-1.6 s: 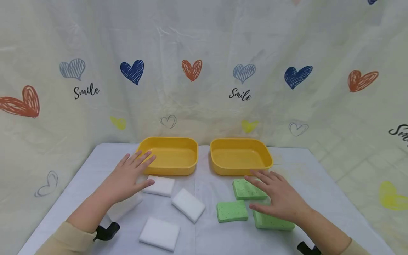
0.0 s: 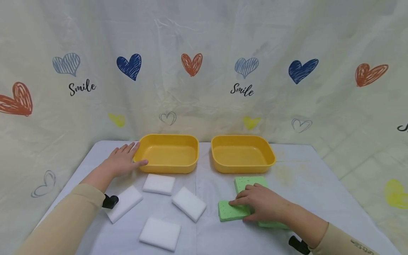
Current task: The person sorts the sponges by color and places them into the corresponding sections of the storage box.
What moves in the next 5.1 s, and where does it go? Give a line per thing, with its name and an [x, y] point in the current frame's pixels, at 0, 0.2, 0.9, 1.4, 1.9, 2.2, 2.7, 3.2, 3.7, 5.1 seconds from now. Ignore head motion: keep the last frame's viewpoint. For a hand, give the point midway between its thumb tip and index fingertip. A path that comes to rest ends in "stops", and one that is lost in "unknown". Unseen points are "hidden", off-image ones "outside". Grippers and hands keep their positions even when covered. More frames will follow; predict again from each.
small green sponge: [233, 210] [233, 210] [233, 200] [229, 189] [210, 167] [200, 156] [188, 147] [170, 151] [160, 155] [156, 155]
right hand: [241, 214] [241, 214] [243, 205] [238, 194] [219, 173] [209, 161] [196, 152] [178, 155] [168, 158] [188, 149]

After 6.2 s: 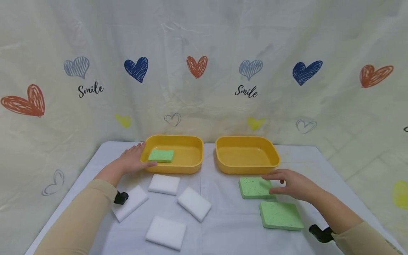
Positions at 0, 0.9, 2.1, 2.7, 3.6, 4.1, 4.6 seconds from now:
thick green sponge: [256, 188] [256, 185] [231, 160] [195, 148] [185, 154] stops
right hand: [270, 187] [269, 190] [245, 162] [207, 150] [196, 156] [196, 157] [202, 150]

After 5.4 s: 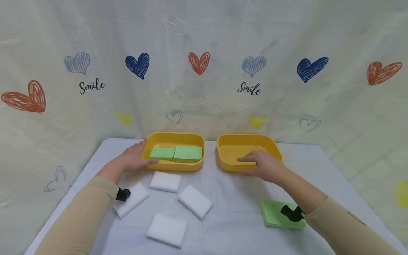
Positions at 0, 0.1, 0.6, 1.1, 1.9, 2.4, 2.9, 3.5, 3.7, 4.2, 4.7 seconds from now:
thick green sponge: [280, 215] [280, 215] [280, 215] [280, 211] [277, 208] [261, 191] [235, 165] [197, 148] [189, 148] [177, 148] [173, 150]
right hand: [244, 169] [249, 174] [267, 195] [286, 215] [282, 210] [267, 193] [241, 168] [202, 151] [194, 149] [181, 150] [177, 151]

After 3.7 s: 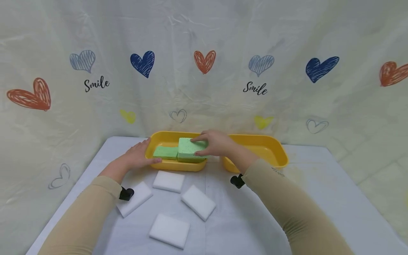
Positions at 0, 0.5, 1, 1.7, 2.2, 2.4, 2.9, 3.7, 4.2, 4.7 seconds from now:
thick green sponge: [193, 148] [181, 148] [177, 150] stops
right hand: [198, 149] [185, 149] [181, 151] [187, 145] [200, 141] [208, 140] [230, 143] [283, 154] [289, 156] [286, 157]

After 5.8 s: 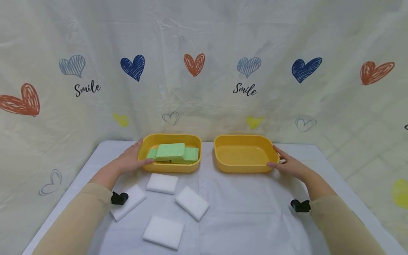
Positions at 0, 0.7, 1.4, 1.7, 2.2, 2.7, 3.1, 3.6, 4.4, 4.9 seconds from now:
white sponge: [192, 203] [192, 203] [192, 203] [192, 203] [192, 203] [192, 204] [196, 198] [205, 184] [228, 150] [235, 151]
left hand: [151, 149] [153, 153] [175, 178] [185, 192] [191, 198] [192, 201] [194, 196] [203, 186] [226, 153] [234, 154]

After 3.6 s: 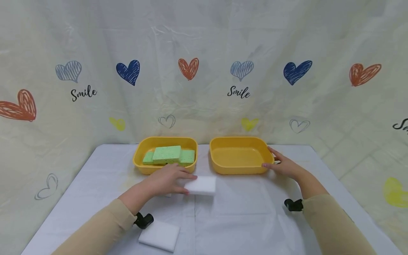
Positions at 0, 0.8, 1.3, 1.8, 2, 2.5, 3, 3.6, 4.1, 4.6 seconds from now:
white sponge: [200, 186] [223, 151] [230, 153] [229, 157] stops
left hand: [198, 187] [221, 155] [229, 155] [229, 157] [229, 157] [230, 153] [226, 148] [209, 152] [181, 173] [159, 185]

